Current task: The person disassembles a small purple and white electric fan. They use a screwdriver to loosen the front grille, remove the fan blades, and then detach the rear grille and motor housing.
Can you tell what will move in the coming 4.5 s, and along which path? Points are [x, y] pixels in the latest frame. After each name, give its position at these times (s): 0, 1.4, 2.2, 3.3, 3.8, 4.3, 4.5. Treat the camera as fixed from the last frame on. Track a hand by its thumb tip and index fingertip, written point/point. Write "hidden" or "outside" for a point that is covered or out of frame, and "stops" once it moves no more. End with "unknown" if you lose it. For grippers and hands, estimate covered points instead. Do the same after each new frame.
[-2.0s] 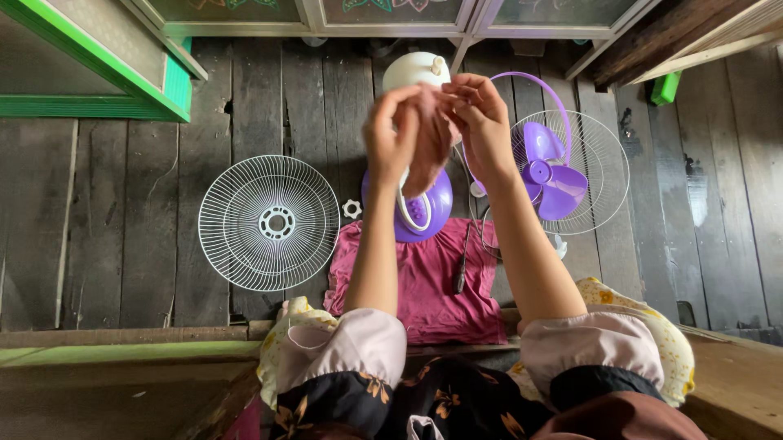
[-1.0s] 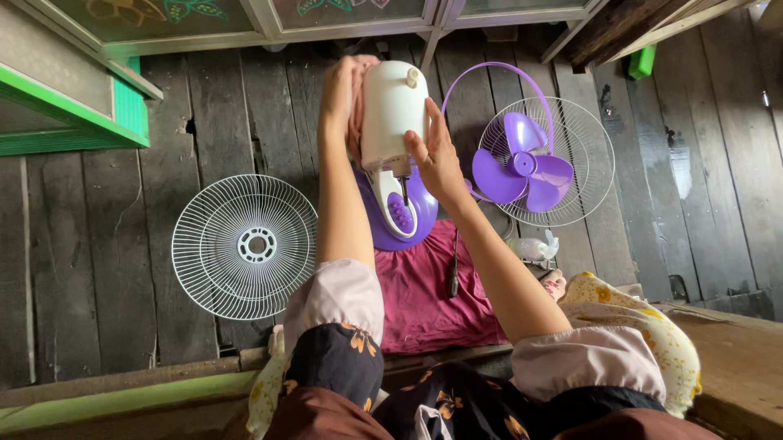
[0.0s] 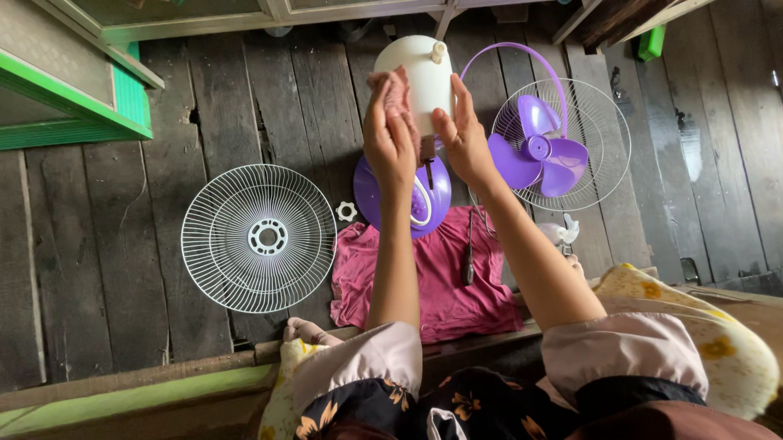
small pale pink cleaning rag: [398, 95] [453, 211] hidden [414, 130] [433, 182] [405, 133] [439, 157]
left hand: [390, 110]/[385, 83] [424, 183]/[433, 179] [388, 155]/[379, 134] [360, 157]/[358, 158] [354, 163]/[350, 164] stops
right hand: [437, 113]/[457, 78] [478, 130]/[484, 112] [421, 150]/[416, 144] [399, 132]/[395, 120] [437, 206]/[435, 195] [407, 147]/[402, 132] [438, 172]/[446, 157]

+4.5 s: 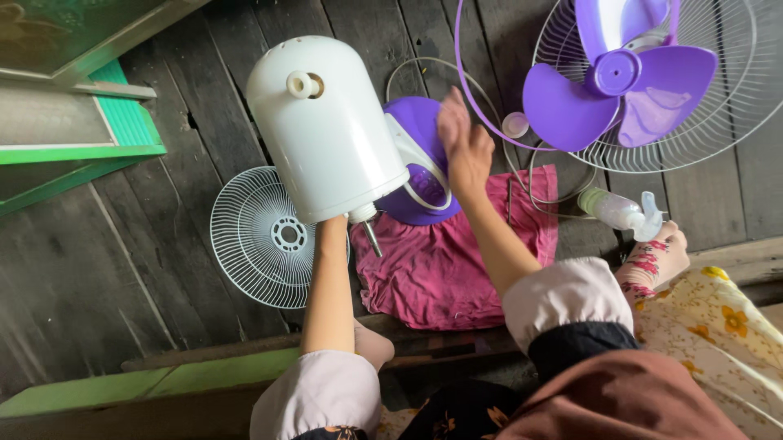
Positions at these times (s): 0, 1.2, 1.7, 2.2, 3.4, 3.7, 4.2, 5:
small pale pink cleaning rag: [451, 122] [463, 170] [431, 219] [393, 223] [395, 189] [366, 159] [384, 190] [383, 176]
left hand: [351, 159]/[349, 156] [361, 157]/[357, 152] [427, 219]/[416, 198] [419, 239]/[394, 221] [416, 210]/[407, 200] [381, 161]/[364, 153] [405, 198]/[396, 189] [405, 197]/[393, 187]
right hand: [453, 143]/[462, 120] [463, 207]/[461, 183] [442, 222]/[431, 219] [448, 205]/[454, 158] [442, 218]/[452, 172] stops

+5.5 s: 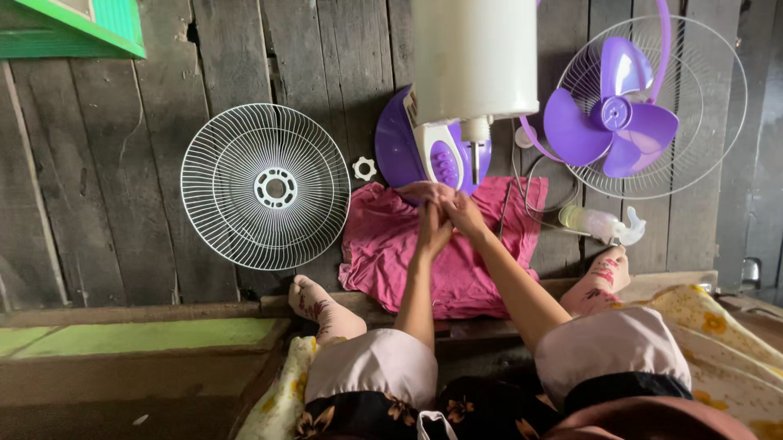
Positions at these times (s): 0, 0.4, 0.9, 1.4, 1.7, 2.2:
small pale pink cleaning rag: [423, 193] [465, 145] [463, 188] [464, 171] [468, 151] [455, 193]
left hand: [452, 216]/[443, 201] [418, 121]/[409, 104] [408, 117]/[401, 98] [400, 116]/[389, 99] stops
right hand: [443, 199]/[459, 183] [446, 158]/[453, 140] [465, 198]/[470, 180] [464, 190]/[462, 177] [465, 167]/[468, 153] [457, 219]/[450, 206]

